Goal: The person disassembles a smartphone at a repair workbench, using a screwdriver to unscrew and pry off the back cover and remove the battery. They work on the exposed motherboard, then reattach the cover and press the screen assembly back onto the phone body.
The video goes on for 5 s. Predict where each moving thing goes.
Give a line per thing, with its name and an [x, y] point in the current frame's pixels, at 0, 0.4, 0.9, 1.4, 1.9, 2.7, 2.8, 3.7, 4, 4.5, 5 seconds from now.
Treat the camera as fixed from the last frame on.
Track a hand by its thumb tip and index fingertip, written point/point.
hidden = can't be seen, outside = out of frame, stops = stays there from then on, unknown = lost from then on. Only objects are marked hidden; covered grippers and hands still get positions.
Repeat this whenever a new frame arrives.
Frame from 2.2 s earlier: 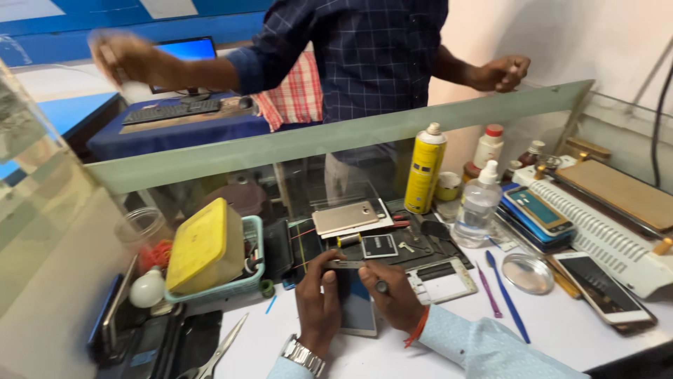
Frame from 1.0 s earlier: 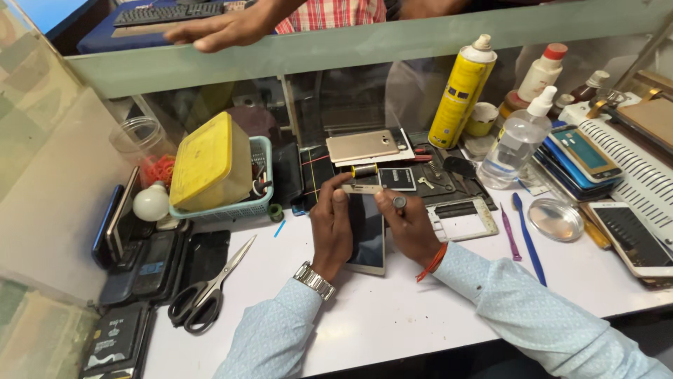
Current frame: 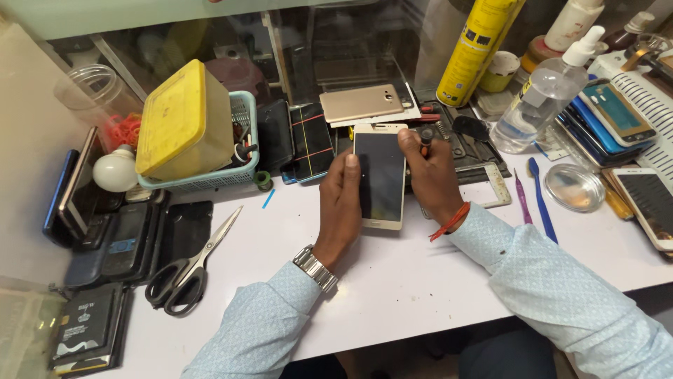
gold smartphone with exposed motherboard: [380, 177] [377, 180] [287, 158] [242, 151] [256, 154] [263, 154] [266, 158] [339, 173] [347, 182] [343, 225] [349, 236]
orange and black screwdriver: [425, 145] [422, 157] [449, 137] [454, 139] [454, 140] [452, 141] [451, 141] [393, 188] [391, 184] [374, 209] [373, 214]
left hand: [355, 160]/[366, 160] [406, 196]/[373, 152] [299, 149]/[281, 118] [250, 137]/[234, 108] [264, 143]/[247, 111] [277, 141]/[252, 108] [280, 142]/[254, 109] [367, 176]/[349, 136] [329, 170]/[341, 124] [245, 136]/[271, 104] [255, 132]/[280, 109]
right hand: [402, 129]/[405, 163] [397, 146]/[398, 161] [430, 118]/[403, 138] [439, 123]/[409, 142] [434, 122]/[406, 142] [432, 124]/[405, 147] [432, 126]/[406, 150] [368, 207]/[359, 160] [366, 213]/[355, 169] [369, 247]/[356, 191] [377, 256]/[363, 199]

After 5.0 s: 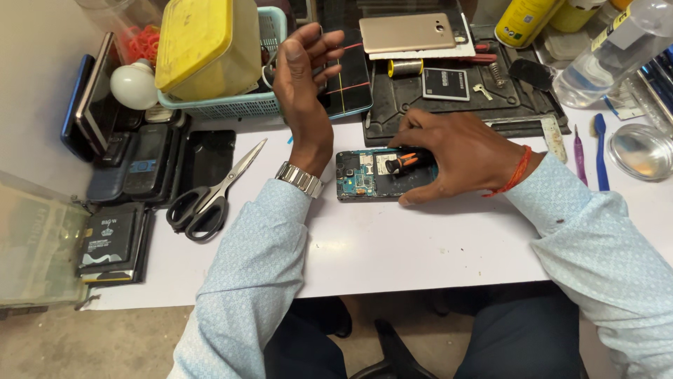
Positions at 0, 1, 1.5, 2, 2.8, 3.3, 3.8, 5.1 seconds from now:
orange and black screwdriver: [409, 160] [418, 148] [442, 113] [400, 140] [396, 149] [390, 161] [395, 151] [433, 101]
left hand: [291, 46]/[318, 26] [298, 53]/[326, 31] [308, 58]/[337, 39] [309, 57]/[338, 39] [340, 70]/[374, 60] [339, 72]/[378, 66] [323, 70]/[365, 62] [320, 74]/[362, 66]
right hand: [408, 205]/[399, 143] [403, 158]/[393, 127] [417, 107]/[414, 134] [388, 155]/[382, 148] [380, 169]/[377, 164] [373, 194]/[376, 180] [384, 171]/[369, 154] [414, 101]/[418, 100]

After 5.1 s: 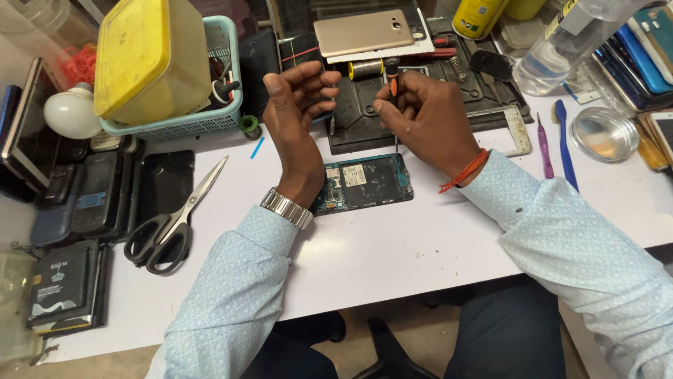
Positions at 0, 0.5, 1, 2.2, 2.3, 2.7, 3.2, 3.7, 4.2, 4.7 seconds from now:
orange and black screwdriver: [394, 101] [395, 98] [392, 99] [385, 106] [378, 114] [370, 125] [366, 130] [360, 127] stops
left hand: [271, 84]/[318, 71] [283, 87]/[323, 73] [277, 86]/[317, 73] [276, 84]/[270, 63] [276, 81]/[271, 64] [269, 76]/[276, 64] [267, 75]/[277, 64] [265, 75]/[279, 64] stops
right hand: [375, 102]/[379, 101] [376, 100]/[381, 100] [367, 97]/[372, 93] [367, 111]/[367, 105] [362, 122]/[361, 115] [357, 135]/[355, 128] [353, 142]/[351, 129] [352, 143]/[341, 99] [352, 137]/[346, 100] [353, 139]/[346, 105]

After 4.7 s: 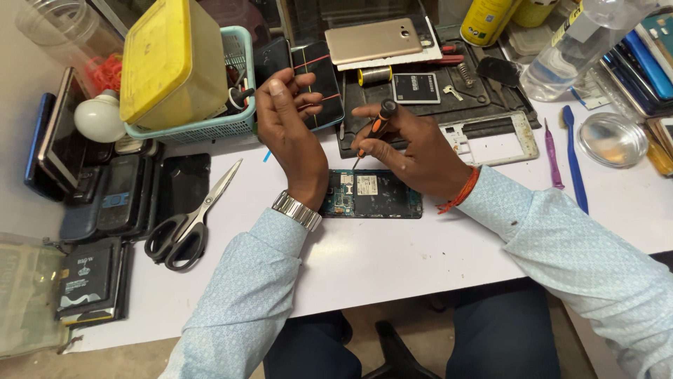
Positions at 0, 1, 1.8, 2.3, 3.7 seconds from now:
orange and black screwdriver: [373, 133] [372, 134] [371, 131] [362, 145] [366, 159]
left hand: [275, 86]/[296, 75] [277, 86]/[298, 75] [269, 83]/[291, 72] [259, 81]/[282, 69] [263, 83]/[289, 72]
right hand: [363, 146]/[357, 113] [362, 147]/[354, 115] [359, 147]/[354, 129] [355, 157]/[342, 147] [362, 169]/[358, 167]

